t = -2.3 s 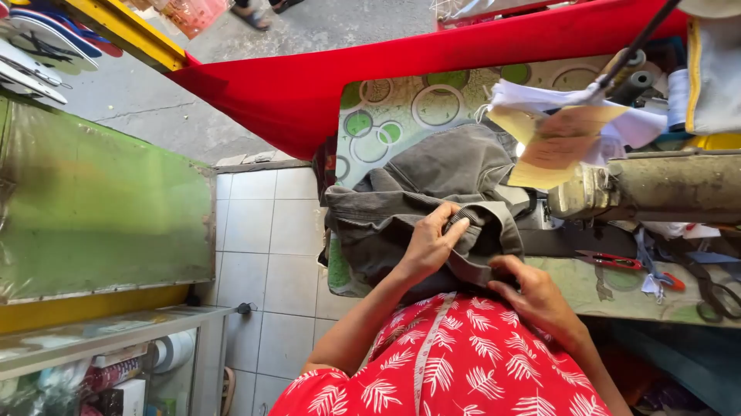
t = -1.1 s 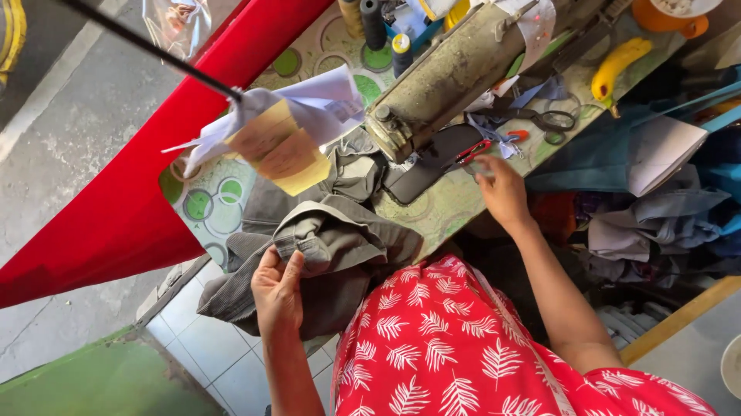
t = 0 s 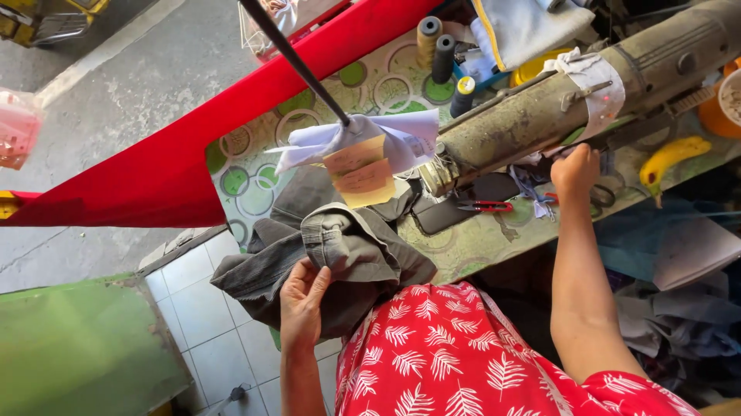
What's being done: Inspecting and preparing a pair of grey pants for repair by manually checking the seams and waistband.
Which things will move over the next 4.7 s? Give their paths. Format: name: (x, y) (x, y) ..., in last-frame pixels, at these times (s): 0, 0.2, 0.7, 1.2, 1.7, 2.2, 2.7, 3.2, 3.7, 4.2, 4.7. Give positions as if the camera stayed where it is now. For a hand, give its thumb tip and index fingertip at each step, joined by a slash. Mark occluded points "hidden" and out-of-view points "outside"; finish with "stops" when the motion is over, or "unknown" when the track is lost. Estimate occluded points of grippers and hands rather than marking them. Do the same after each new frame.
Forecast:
grey corduroy pants: (324, 252) (315, 252) (288, 264) (270, 265) (297, 248) (286, 244) (285, 231) (284, 225) stops
small metal blade: (559, 151) (555, 152) (578, 166) (618, 196) (490, 219) (340, 247) (345, 226) (339, 231) (337, 236) (337, 236) (333, 239)
left hand: (326, 271)/(323, 258) (335, 269)/(335, 259) (287, 258)/(284, 251) (302, 259)/(301, 255) (344, 233)/(349, 230) (334, 227)/(338, 222) (331, 219)/(334, 220) (324, 219)/(329, 225) (312, 221)/(315, 234) (313, 220)/(317, 232) (316, 221)/(322, 231)
right hand: (568, 159)/(574, 156) (563, 161)/(566, 155) (603, 159)/(603, 156) (630, 187)/(625, 179) (339, 308)/(334, 302) (342, 255)/(343, 244) (346, 232)/(350, 226) (341, 234)/(344, 228) (340, 235)/(343, 230) (341, 235)/(343, 231) (336, 239)/(337, 235)

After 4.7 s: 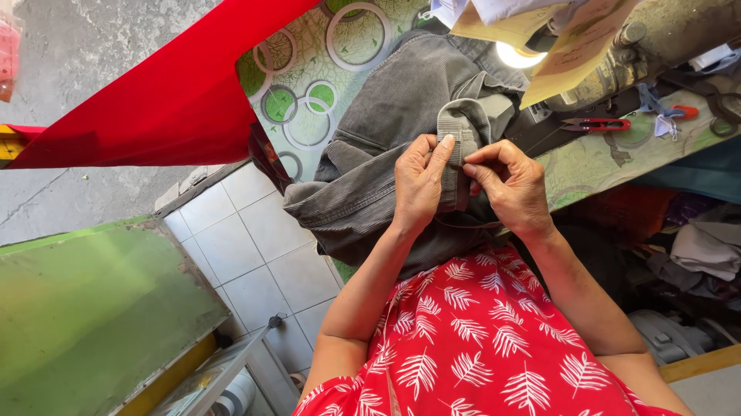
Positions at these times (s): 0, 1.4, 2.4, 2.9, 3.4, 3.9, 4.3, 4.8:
small metal blade: (462, 164) (465, 164) (467, 170) (491, 143) (467, 184) (469, 182) (465, 183) (463, 186)
left hand: (449, 141)/(454, 154) (468, 188)/(468, 147) (467, 183)/(465, 148) (454, 182)/(425, 144) (454, 176)/(454, 164) (449, 176)/(452, 173) stops
right hand: (466, 164)/(469, 158) (470, 166)/(472, 159) (472, 172)/(475, 165) (501, 151)/(490, 151) (473, 187)/(476, 180) (474, 182)/(476, 178) (471, 184)/(472, 180) (469, 186)/(471, 182)

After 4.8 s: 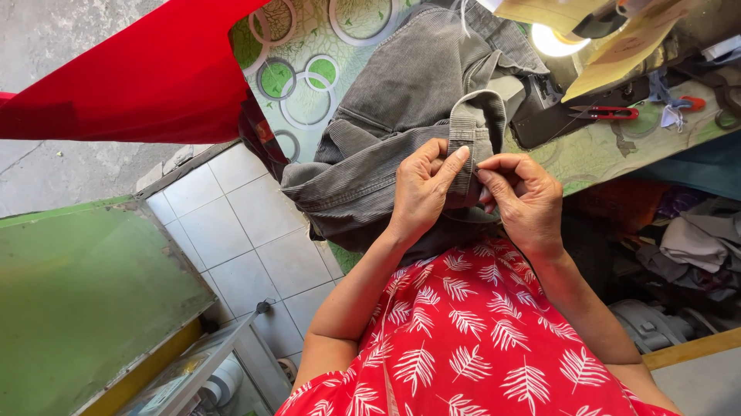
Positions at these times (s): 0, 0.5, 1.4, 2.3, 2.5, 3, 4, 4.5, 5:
small metal blade: (476, 169) (473, 171) (478, 175) (479, 177) (481, 178) (481, 182) (483, 174) (479, 176) (497, 162)
left hand: (459, 155)/(462, 159) (460, 153)/(464, 159) (476, 189)/(479, 159) (480, 187)/(480, 144) (485, 194)/(485, 146) (487, 194)/(486, 135) (484, 190)/(484, 140) (483, 191)/(483, 140) (440, 163)/(437, 135)
right hand: (482, 169)/(484, 165) (479, 169)/(479, 165) (483, 178)/(485, 169) (486, 182)/(488, 175) (488, 180)/(490, 173) (489, 187)/(491, 179) (490, 179)/(493, 170) (486, 182)/(489, 173) (509, 164)/(506, 157)

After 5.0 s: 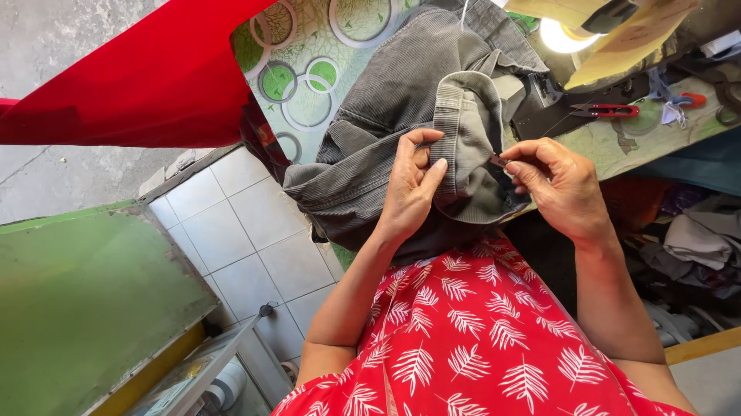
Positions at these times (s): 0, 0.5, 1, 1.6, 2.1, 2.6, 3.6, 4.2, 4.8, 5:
grey corduroy pants: (409, 132) (406, 134) (408, 143) (407, 161) (419, 168) (412, 149) (412, 134) stops
small metal blade: (499, 161) (492, 176) hidden hidden hidden hidden (523, 116) (514, 116) stops
left hand: (441, 162)/(438, 134) (444, 170)/(428, 142) (446, 194)/(447, 186) (376, 185)/(375, 167) (334, 87)/(337, 82) (436, 83)/(427, 75) (506, 135)/(504, 100) (502, 139)/(498, 94) (506, 143)/(510, 103) (505, 145)/(510, 102)
right hand: (510, 162)/(508, 155) (503, 175)/(502, 174) (509, 168)/(491, 155) (477, 154)/(475, 151) (595, 126)/(592, 133) (471, 216)/(465, 211) (534, 112)/(533, 111) (520, 117)/(520, 111) stops

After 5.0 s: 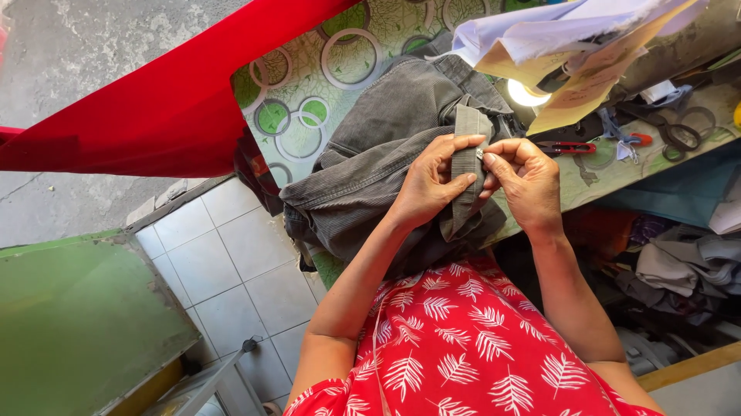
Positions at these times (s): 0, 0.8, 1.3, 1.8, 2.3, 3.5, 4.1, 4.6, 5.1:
small metal blade: (479, 153) (483, 166) (482, 172) (481, 183) (479, 182) (478, 196) stops
left hand: (476, 175)/(478, 138) (481, 184)/(486, 145) (481, 187)/(486, 146) (481, 189)/(485, 142) (480, 202)/(481, 167) (476, 203)/(479, 162) (480, 215)/(481, 173) stops
right hand: (487, 154)/(488, 149) (488, 168)/(489, 165) (487, 172)/(489, 170) (485, 184)/(486, 179) (484, 183)/(485, 178) (482, 199)/(484, 194) (484, 192)/(486, 187) (487, 192)/(488, 189) (486, 197)/(487, 192)

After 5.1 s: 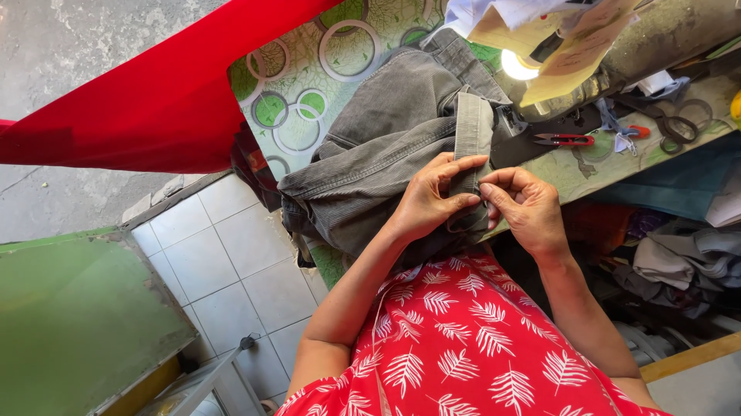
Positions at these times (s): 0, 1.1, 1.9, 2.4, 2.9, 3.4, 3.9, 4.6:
small metal blade: (479, 185) (485, 174) (493, 167) (499, 163) (487, 162) (479, 169) (477, 173) (477, 185)
left hand: (478, 202)/(482, 157) (375, 155)/(379, 149) (462, 160)/(464, 162) (479, 187)/(475, 169) (485, 189)/(478, 150) (477, 186)/(476, 150) (480, 195)/(481, 154) (476, 194)/(477, 153)
right hand: (484, 187)/(484, 182) (498, 171)/(495, 174) (519, 193)/(513, 195) (509, 163)/(508, 167) (496, 167)/(498, 165) (486, 169)/(485, 167) (483, 174)/(483, 172) (483, 185)/(484, 182)

